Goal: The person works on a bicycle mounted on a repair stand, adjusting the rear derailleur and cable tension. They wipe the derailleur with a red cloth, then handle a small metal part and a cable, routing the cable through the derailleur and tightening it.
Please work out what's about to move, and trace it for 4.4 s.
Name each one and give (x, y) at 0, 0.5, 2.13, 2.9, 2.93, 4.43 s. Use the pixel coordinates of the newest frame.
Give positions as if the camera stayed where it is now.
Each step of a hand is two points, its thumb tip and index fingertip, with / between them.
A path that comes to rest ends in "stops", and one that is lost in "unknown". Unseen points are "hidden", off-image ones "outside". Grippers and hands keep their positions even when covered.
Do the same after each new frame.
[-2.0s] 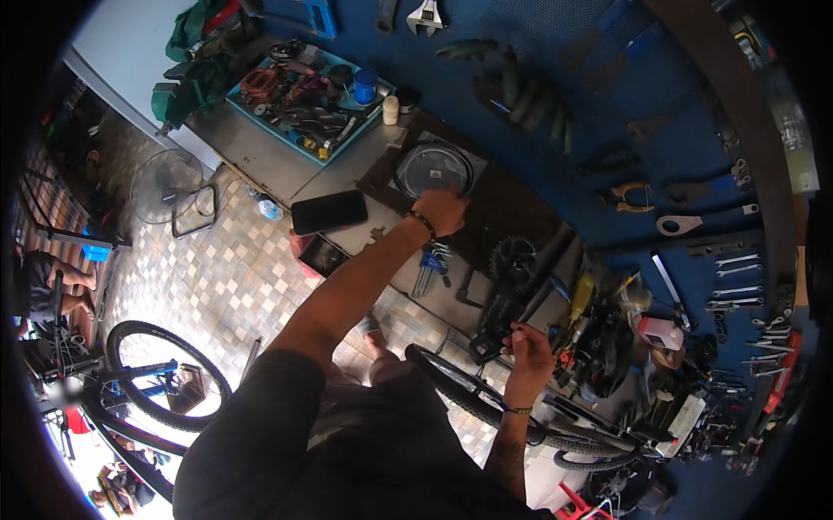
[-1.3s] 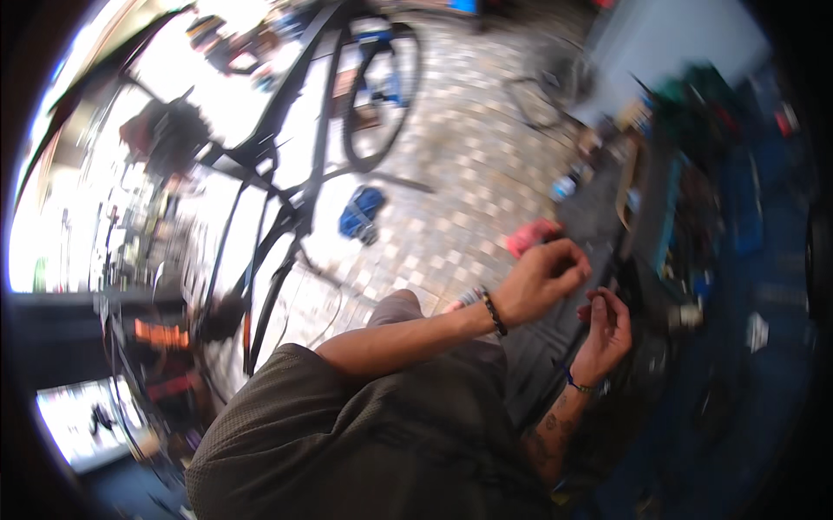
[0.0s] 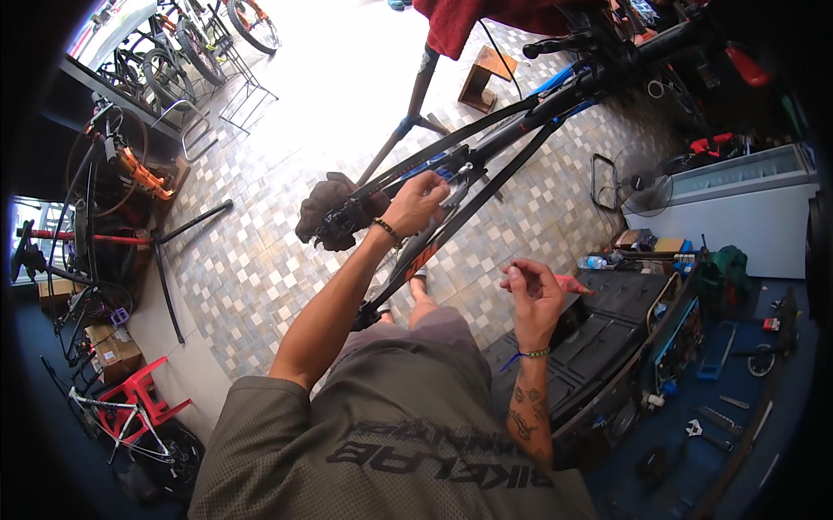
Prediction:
black brake hose with metal end: (458, 190) (445, 189) (426, 212) (401, 205) (399, 205) (412, 206)
small metal fitting: (505, 269) (451, 195) (432, 208) (410, 220) (408, 220) (418, 203)
left hand: (448, 188)/(445, 196) (437, 200)/(440, 206) (415, 208)/(422, 221) (393, 233)/(392, 234) (393, 232)/(392, 233) (414, 212)/(411, 204)
right hand: (512, 269)/(514, 262) (458, 199)/(462, 195) (440, 217)/(437, 192) (416, 225)/(414, 210) (416, 225)/(414, 210) (425, 211)/(423, 198)

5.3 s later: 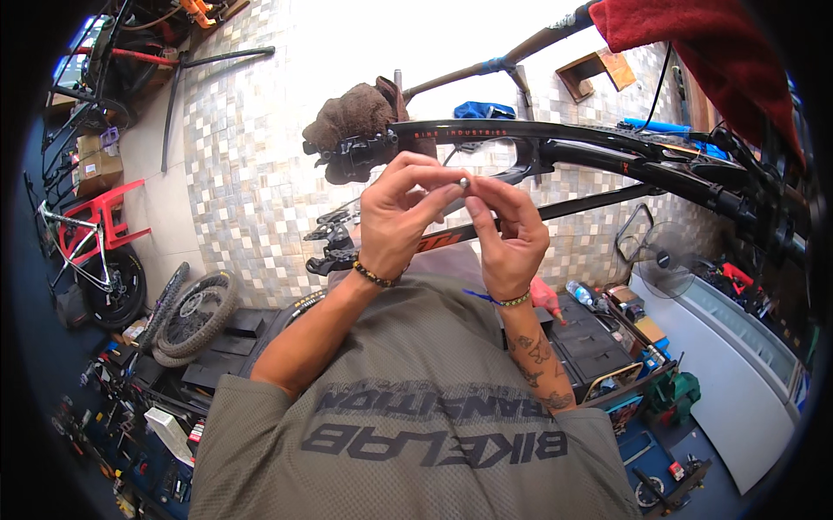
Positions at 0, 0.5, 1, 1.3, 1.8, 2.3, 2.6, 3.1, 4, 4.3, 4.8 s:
black brake hose with metal end: (456, 177) (426, 191) (407, 208) (407, 205) (413, 199) (412, 182) hidden hidden (427, 165) (444, 176) (432, 191)
small metal fitting: (465, 182) (417, 202) (409, 208) (408, 204) (415, 197) (413, 183) hidden hidden hidden hidden hidden
thin metal hand tool: hidden hidden hidden hidden hidden hidden hidden hidden hidden (576, 383) (535, 350)
left hand: (454, 192)/(458, 176) (405, 204)/(410, 194) (397, 207)/(401, 202) (396, 203)/(397, 202) (401, 199)/(408, 198) (399, 187)/(405, 181) (368, 159)/(377, 151) (372, 118)/(390, 118) (407, 163)/(414, 159) (422, 176)/(428, 172) (418, 185)/(424, 182)
right hand: (471, 200)/(477, 179) (426, 206)/(419, 183) (416, 215)/(413, 201) (416, 212)/(411, 197) (422, 202)/(416, 190) (422, 192)/(425, 177) (454, 241)/(479, 232) (499, 421)/(500, 423) (528, 433)/(526, 438) (574, 405)/(576, 397) (435, 218)/(449, 195)

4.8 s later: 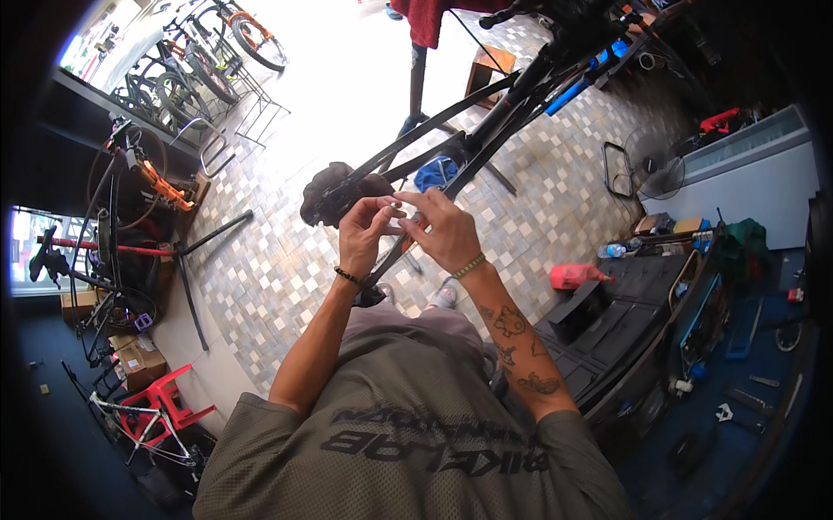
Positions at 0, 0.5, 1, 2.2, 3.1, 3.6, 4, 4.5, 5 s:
red cloth: (436, 18) (436, 18) (436, 18) outside (357, 114) (397, 181) (395, 177) (371, 196) (387, 191)
black brake hose with metal end: (397, 204) (396, 203) (386, 199) (399, 177) (405, 185) (419, 208) (389, 230) (353, 244) (360, 241)
thin metal hand tool: (571, 283) (441, 257) (429, 259) hidden hidden hidden hidden hidden hidden
left hand: (388, 208)/(391, 206) (387, 207)/(390, 205) (366, 252)/(374, 245) outside (366, 128)/(390, 121) (390, 209)/(431, 203) (382, 207)/(402, 219) (353, 214)/(366, 229) (364, 209)/(384, 233)
right hand: (408, 217)/(405, 196) (399, 211)/(393, 198) (398, 208)/(396, 197) (410, 203)/(419, 191) (412, 201)/(420, 188) (416, 208)/(429, 198) (378, 244)/(392, 240) (349, 260)/(358, 254) (346, 260)/(366, 254)

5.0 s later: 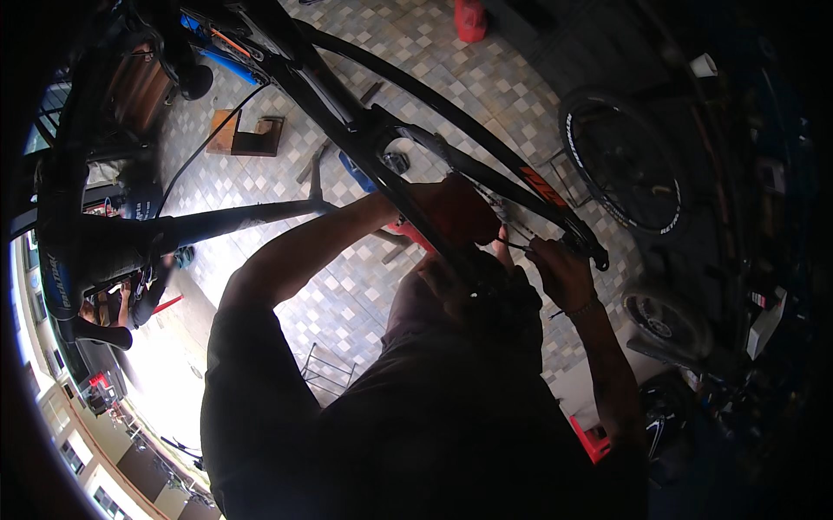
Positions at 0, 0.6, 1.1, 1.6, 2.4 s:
red cloth: (449, 214) (432, 203) (438, 199) (381, 144) (447, 194)
black brake hose with metal end: (512, 244) (491, 228) (503, 196) (492, 213) (492, 212)
left hand: (472, 243)/(496, 216) (418, 188)/(444, 186) (426, 206)/(442, 197) (395, 188)/(408, 176) (430, 192)/(448, 184)
right hand: (533, 260)/(531, 235) (529, 245)/(530, 232) (531, 202)/(525, 175) (543, 217)/(548, 204) (535, 225)/(542, 203)

